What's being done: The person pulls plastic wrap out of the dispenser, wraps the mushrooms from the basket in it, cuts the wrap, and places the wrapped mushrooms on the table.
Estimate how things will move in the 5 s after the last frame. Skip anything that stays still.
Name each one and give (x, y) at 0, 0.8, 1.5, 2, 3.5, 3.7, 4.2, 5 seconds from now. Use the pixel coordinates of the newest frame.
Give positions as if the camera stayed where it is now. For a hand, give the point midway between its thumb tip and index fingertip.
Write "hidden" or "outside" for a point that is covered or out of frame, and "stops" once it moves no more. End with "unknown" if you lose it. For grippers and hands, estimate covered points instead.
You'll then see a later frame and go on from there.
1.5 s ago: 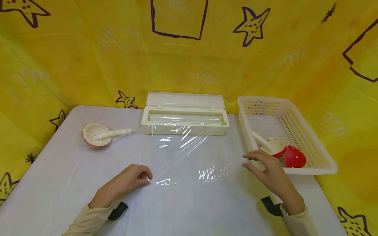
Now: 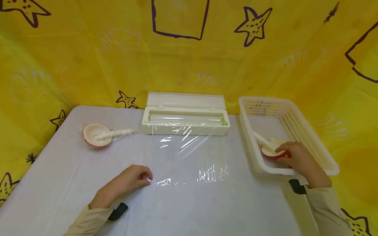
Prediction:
red and white toy mushroom: (271, 147) (273, 144) (267, 134) (245, 136) (193, 147) (189, 147) (181, 145) (178, 145)
clear plastic wrap sheet: (188, 156) (188, 156) (188, 156) (188, 156) (180, 157) (177, 159) (175, 159) (173, 161)
right hand: (277, 157) (281, 152) (275, 144) (251, 147) (186, 150) (183, 152) (173, 149) (168, 149)

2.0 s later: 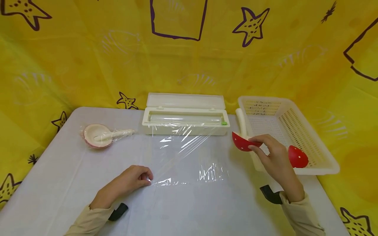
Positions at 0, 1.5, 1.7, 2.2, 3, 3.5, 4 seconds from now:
red and white toy mushroom: (244, 136) (192, 146) (188, 146) (180, 144) (177, 145) (177, 148) (181, 142)
clear plastic wrap sheet: (188, 156) (180, 157) (177, 159) (175, 159) (173, 161) (180, 164) (186, 158)
right hand: (250, 146) (186, 150) (182, 151) (172, 149) (167, 150) (178, 150) (198, 157)

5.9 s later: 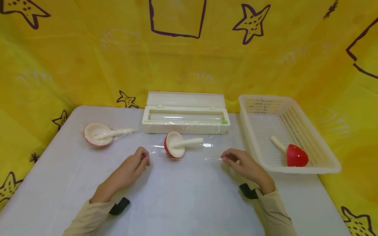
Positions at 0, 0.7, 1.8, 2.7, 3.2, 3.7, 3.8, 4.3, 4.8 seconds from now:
red and white toy mushroom: (179, 144) (179, 144) (179, 144) (182, 137) (183, 139) (183, 138) (182, 136) (182, 133) (179, 131)
clear plastic wrap sheet: (188, 147) (188, 138) (189, 135) (188, 137) (189, 139) (189, 139) (189, 138) (189, 133) (188, 133)
left hand: (145, 161) (148, 142) (159, 130) (172, 142) (175, 145) (173, 140) (172, 138) stops
right hand: (221, 162) (217, 145) (211, 129) (198, 141) (197, 147) (198, 144) stops

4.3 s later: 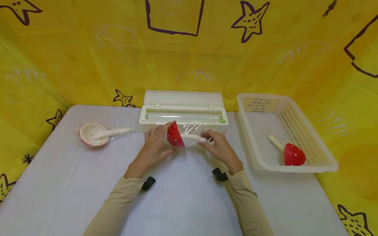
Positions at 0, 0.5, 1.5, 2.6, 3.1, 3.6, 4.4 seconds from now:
red and white toy mushroom: (180, 135) (178, 136) (178, 126) (179, 111) (179, 106) stops
clear plastic wrap sheet: (187, 133) (186, 133) (187, 127) (187, 113) (188, 110) (189, 106) (189, 107)
left hand: (171, 138) (171, 136) (174, 127) (174, 111) (174, 106) stops
right hand: (197, 141) (196, 141) (197, 129) (199, 114) (201, 109) (203, 105) (206, 105)

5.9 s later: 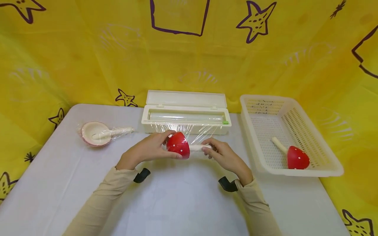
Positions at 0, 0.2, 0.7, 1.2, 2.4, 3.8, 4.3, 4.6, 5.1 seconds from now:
red and white toy mushroom: (182, 146) (181, 148) (180, 150) (185, 148) (185, 147) (187, 147) stops
left hand: (177, 146) (177, 148) (176, 150) (171, 140) (170, 149) (168, 149) (166, 146) (165, 142) (173, 130)
right hand: (200, 150) (199, 152) (197, 155) (198, 154) (198, 156) (199, 156) (203, 152) (211, 140) (218, 129)

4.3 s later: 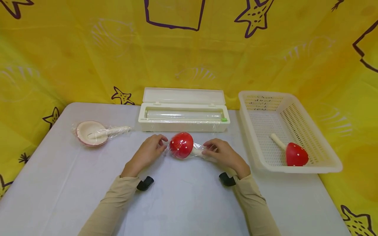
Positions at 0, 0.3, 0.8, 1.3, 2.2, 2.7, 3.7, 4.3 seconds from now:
green slide cutter: (224, 119) (224, 119) (224, 119) (224, 119) (224, 119) (224, 120) (220, 120) (210, 120)
left hand: (163, 145) (163, 141) (171, 129) (188, 119) (217, 118) (222, 119) (218, 119) (207, 119)
right hand: (202, 151) (209, 138) (216, 126) (219, 120) stops

